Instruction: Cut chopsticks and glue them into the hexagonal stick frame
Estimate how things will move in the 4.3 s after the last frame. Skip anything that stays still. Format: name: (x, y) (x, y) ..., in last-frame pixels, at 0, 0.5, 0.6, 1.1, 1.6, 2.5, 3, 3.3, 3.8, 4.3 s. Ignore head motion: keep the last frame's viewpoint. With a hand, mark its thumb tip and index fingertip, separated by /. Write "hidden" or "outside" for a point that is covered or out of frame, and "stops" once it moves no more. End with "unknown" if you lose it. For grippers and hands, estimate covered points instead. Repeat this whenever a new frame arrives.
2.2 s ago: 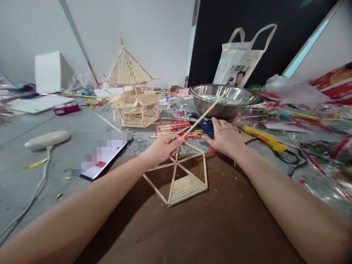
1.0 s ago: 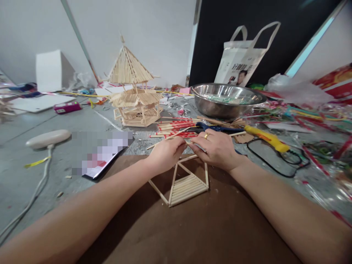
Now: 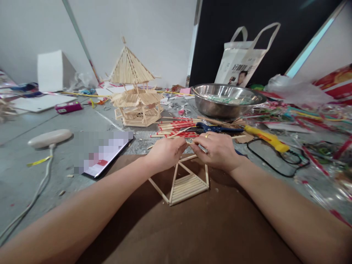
long wooden chopstick: (194, 144) (197, 145) (196, 145) (214, 124) hidden hidden hidden hidden hidden hidden
short chopstick piece: hidden (188, 145) (187, 145) (180, 135) (187, 164) (187, 172) (188, 172) (188, 172) (188, 171) (187, 150)
blue pipe cutter: (209, 128) (209, 128) (209, 128) (209, 128) (209, 128) (209, 128) (209, 128) (209, 128) (209, 128) (210, 137)
left hand: (186, 146)/(182, 151) (189, 146)/(185, 154) (189, 146)/(185, 153) (180, 137)/(181, 144) (188, 166)/(185, 166) (190, 172)/(186, 174) (190, 173)/(186, 174) (189, 173)/(187, 175) (189, 172)/(185, 173) (191, 153)/(188, 156)
right hand: (192, 146)/(195, 145) (194, 147)/(195, 148) (192, 146)/(194, 147) (217, 126)/(216, 126) (193, 145)/(189, 145) (190, 151)/(187, 151) (190, 152)/(188, 152) (191, 149)/(188, 150) (223, 115)/(219, 119) (219, 148)/(222, 148)

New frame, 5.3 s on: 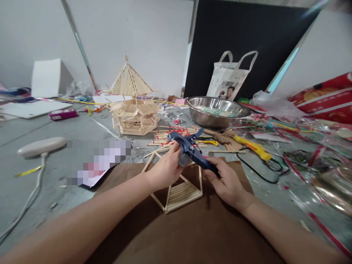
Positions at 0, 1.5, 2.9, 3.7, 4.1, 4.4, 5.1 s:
short chopstick piece: (180, 150) (186, 161) (196, 163) (186, 153) stops
blue pipe cutter: (190, 149) (195, 159) (236, 140) (204, 157) (202, 159) stops
left hand: (187, 161)/(195, 153) (188, 168)/(199, 159) (197, 165)/(197, 168) (189, 157)/(188, 158) (190, 158)/(190, 159) stops
right hand: (206, 169)/(203, 161) (204, 171)/(205, 170) (218, 163)/(211, 150) (213, 171)/(208, 151) (211, 173)/(206, 154) stops

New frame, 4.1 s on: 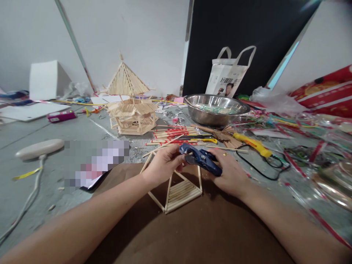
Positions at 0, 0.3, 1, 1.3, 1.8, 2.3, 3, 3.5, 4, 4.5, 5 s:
short chopstick piece: (183, 153) (182, 154) (183, 153) (182, 153) (184, 154) (182, 154) (182, 155) (181, 155) (182, 156) (185, 156) (184, 177)
blue pipe cutter: (200, 158) (200, 158) (200, 158) (201, 159) (200, 158) (201, 159) (200, 159) (200, 160) (201, 160) (212, 145) (207, 151)
left hand: (188, 156)/(188, 157) (188, 156)/(187, 159) (188, 156)/(188, 160) (188, 157)/(188, 161) (188, 157)/(184, 163) (188, 157)/(188, 156) (186, 158)/(187, 159) (185, 158)/(185, 163) (184, 160)/(184, 163) (188, 157)/(186, 161) (184, 178)/(183, 177)
right hand: (210, 171)/(204, 152) (209, 171)/(205, 153) (207, 170)/(205, 154) (207, 171)/(204, 155) (208, 170)/(208, 166) (210, 170)/(205, 154) (211, 171)/(206, 158) (211, 170)/(206, 156) (215, 171)/(209, 161) (216, 156)/(219, 147) (211, 159)/(215, 150)

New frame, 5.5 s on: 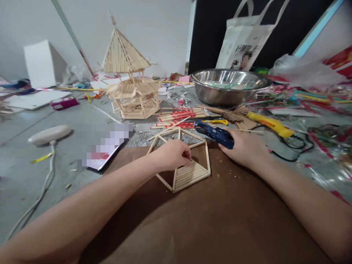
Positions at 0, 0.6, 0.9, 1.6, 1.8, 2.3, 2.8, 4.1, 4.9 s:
short chopstick piece: (189, 161) (191, 161) (189, 163) (192, 154) (191, 138) (192, 143) stops
blue pipe cutter: (216, 134) (215, 134) (215, 135) (215, 135) (217, 134) (211, 143) (210, 144) stops
left hand: (192, 163)/(188, 162) (194, 162)/(186, 164) (191, 161)/(185, 166) (195, 155)/(189, 159) (193, 139)/(191, 145) (191, 146)/(197, 148) (193, 144)/(195, 152) (193, 145)/(194, 155) (192, 146)/(194, 155)
right hand: (221, 142)/(223, 131) (221, 143)/(222, 132) (220, 143)/(222, 132) (221, 143)/(224, 128) (221, 145)/(222, 126) (218, 152)/(214, 133) (218, 153)/(214, 135) stops

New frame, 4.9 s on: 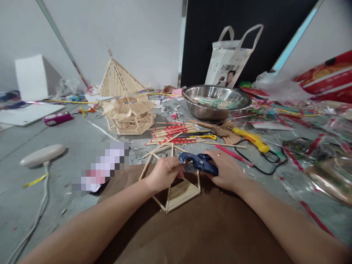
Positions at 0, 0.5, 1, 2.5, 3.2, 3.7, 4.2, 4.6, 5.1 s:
short chopstick piece: (182, 164) (182, 164) (181, 163) (180, 161) (180, 161) (180, 161) (180, 158) (180, 166) (181, 179)
blue pipe cutter: (200, 163) (200, 162) (199, 161) (199, 162) (199, 162) (199, 162) (198, 160) (204, 152) (201, 155)
left hand: (183, 166)/(184, 175) (180, 167)/(184, 174) (182, 166)/(184, 173) (181, 163)/(181, 166) (179, 164)/(179, 168) (181, 164)/(179, 169) (184, 161)/(182, 164) (182, 166)/(181, 171) (181, 177)/(178, 182)
right hand: (206, 170)/(202, 155) (208, 170)/(204, 158) (208, 169)/(206, 161) (206, 169)/(204, 155) (208, 170)/(206, 159) (209, 169)/(206, 161) (206, 168)/(208, 163) (212, 162)/(212, 151) (209, 164)/(209, 152)

